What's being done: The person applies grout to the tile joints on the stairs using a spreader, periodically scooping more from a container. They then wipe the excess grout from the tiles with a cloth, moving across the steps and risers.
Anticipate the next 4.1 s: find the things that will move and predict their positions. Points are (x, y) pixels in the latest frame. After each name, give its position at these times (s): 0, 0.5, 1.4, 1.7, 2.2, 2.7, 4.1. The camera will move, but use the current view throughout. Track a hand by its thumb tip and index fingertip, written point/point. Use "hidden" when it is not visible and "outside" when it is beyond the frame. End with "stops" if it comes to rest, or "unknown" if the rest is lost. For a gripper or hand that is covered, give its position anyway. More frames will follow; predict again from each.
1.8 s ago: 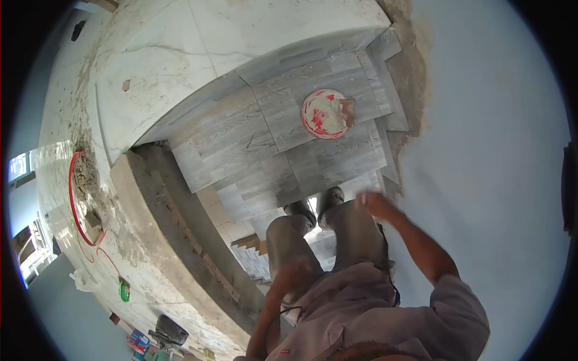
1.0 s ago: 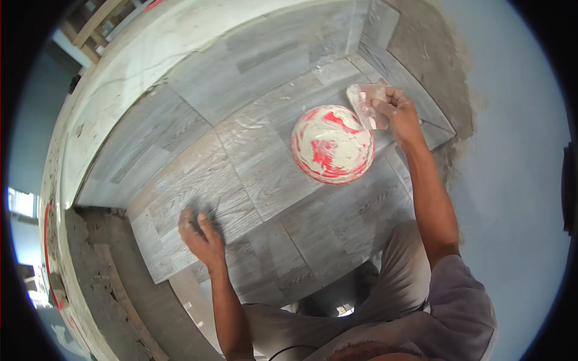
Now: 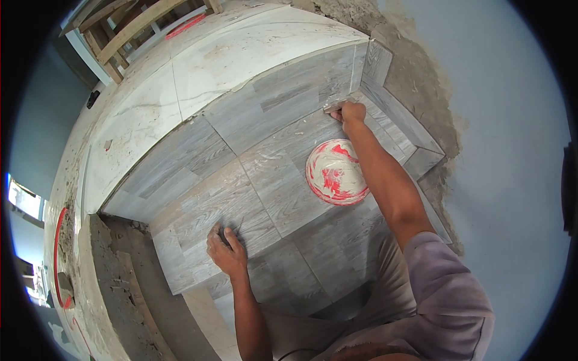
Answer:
grout-covered plastic spreader: (337, 107) (340, 110) (321, 119) (282, 141) (335, 116) (292, 127) (365, 218)
left hand: (227, 227)/(218, 223) (227, 228)/(219, 224) (229, 227)/(223, 224) (226, 229)/(221, 225) (229, 227)/(223, 223) (228, 229)/(222, 224) (329, 198)/(321, 189)
right hand: (340, 99)/(339, 98) (343, 102)/(341, 100) (320, 104)/(322, 112) (283, 128)/(282, 131) (336, 104)/(338, 108) (299, 115)/(301, 116) (378, 222)/(368, 217)

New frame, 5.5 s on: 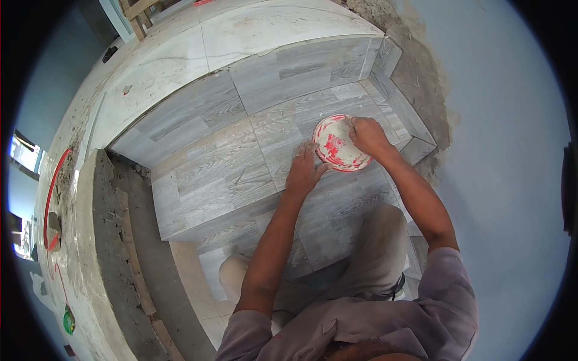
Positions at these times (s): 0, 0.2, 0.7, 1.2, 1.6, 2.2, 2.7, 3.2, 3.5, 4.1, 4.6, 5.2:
grout-covered plastic spreader: (352, 129) (355, 126) (355, 134) (345, 138) (355, 130) (263, 90) (220, 88) (226, 94) (212, 88) (201, 95) (202, 71) (289, 53)
left hand: (331, 164)/(314, 141) (332, 163)/(313, 139) (332, 162)/(309, 140) (332, 163)/(308, 139) (323, 155)/(308, 137) (214, 188)/(203, 179) (213, 189)/(204, 182) (214, 189)/(206, 183) (213, 188)/(207, 183) (214, 189)/(209, 185) stops
right hand: (352, 128)/(354, 124) (355, 122)/(358, 116) (355, 129)/(355, 129) (350, 126)/(344, 124) (361, 123)/(352, 118) (267, 86)/(273, 77) (233, 92)/(218, 85) (232, 103)/(217, 98) (218, 97)/(200, 93) (214, 98)/(197, 96) (210, 60)/(202, 65) (295, 57)/(295, 47)

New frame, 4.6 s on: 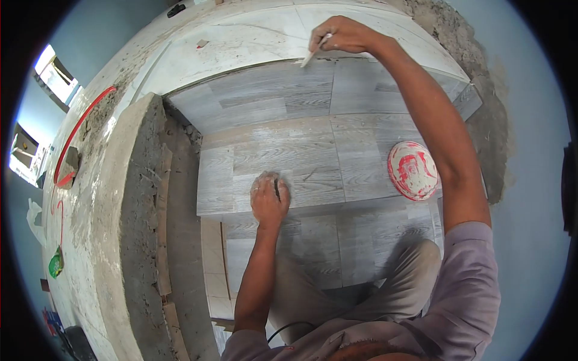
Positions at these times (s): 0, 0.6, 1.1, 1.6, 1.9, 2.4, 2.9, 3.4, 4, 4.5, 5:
grout-covered plastic spreader: (312, 52) (399, 71) (375, 68) (319, 86) (359, 81) (334, 75) (352, 72) (354, 85) (299, 71) (307, 54) (411, 74)
right hand: (327, 45)/(314, 46) (406, 77)/(405, 67) (366, 72)/(375, 60) (325, 88)/(324, 77) (363, 83)/(364, 72) (332, 87)/(326, 75) (352, 85)/(344, 72) (358, 93)/(354, 79) (301, 77)/(299, 62) (314, 45)/(308, 45) (419, 69)/(415, 60)

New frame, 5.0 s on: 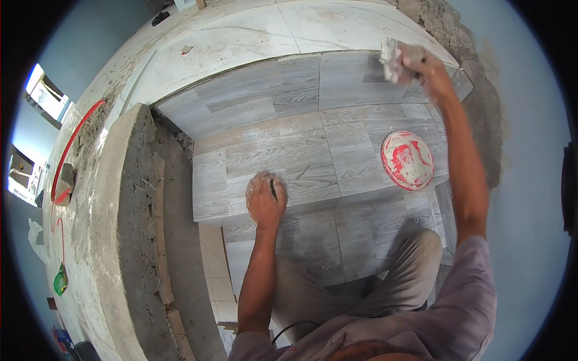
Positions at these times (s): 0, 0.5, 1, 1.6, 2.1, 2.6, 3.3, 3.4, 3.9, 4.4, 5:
grout-covered plastic spreader: (397, 62) (349, 124) (363, 134) (343, 95) (312, 81) (332, 76) (323, 71) (304, 79) (315, 87) (314, 98) (298, 81)
left hand: (276, 178)/(271, 174) (276, 178)/(269, 173) (252, 105)/(244, 96) (284, 29)/(279, 28) (287, 27)/(280, 31) (289, 28)/(280, 32) unknown
right hand: (405, 57)/(401, 48) (362, 120)/(360, 109) (373, 132)/(370, 124) (345, 100)/(344, 94) (300, 85)/(315, 79) (311, 81)/(327, 70) (318, 78)/(327, 70) (302, 94)/(310, 78) (306, 94)/(321, 82) (310, 103)/(315, 98) (301, 98)/(309, 78)

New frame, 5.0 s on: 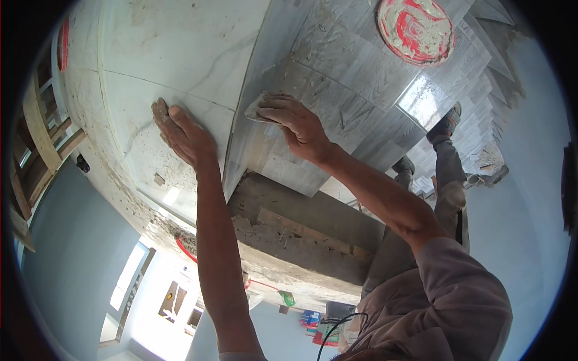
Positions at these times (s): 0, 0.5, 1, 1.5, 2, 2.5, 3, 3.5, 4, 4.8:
grout-covered plastic spreader: (259, 108) (276, 76) (289, 74) (289, 86) (293, 73) (285, 69) (304, 49) (285, 70) (297, 52) (294, 63)
right hand: (281, 110)/(264, 99) (291, 86)/(282, 71) (293, 67)/(292, 60) (291, 94)/(286, 82) (297, 68)/(294, 59) (300, 57)/(293, 57) (317, 44)/(307, 42) (292, 51)/(288, 56) (304, 48)/(301, 43) (295, 61)/(303, 55)

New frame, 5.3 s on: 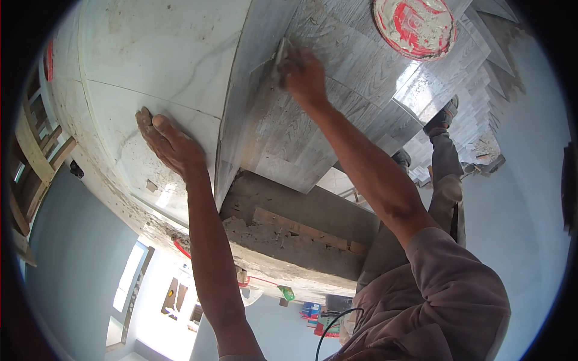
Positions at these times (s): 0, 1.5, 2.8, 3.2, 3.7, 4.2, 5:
grout-covered plastic spreader: (282, 63) (270, 87) (312, 164) (330, 152) (222, 180) (221, 160) (221, 129)
left hand: (153, 117)/(144, 107) (154, 114)/(143, 107) (154, 119)/(137, 113) (160, 195)/(147, 187) (190, 202)/(175, 202) unknown
right hand: (289, 63)/(290, 57) (275, 78)/(276, 69) (325, 158)/(316, 141) (346, 159)/(323, 145) (212, 184)/(194, 180) (207, 180)/(199, 177) (234, 127)/(214, 124)

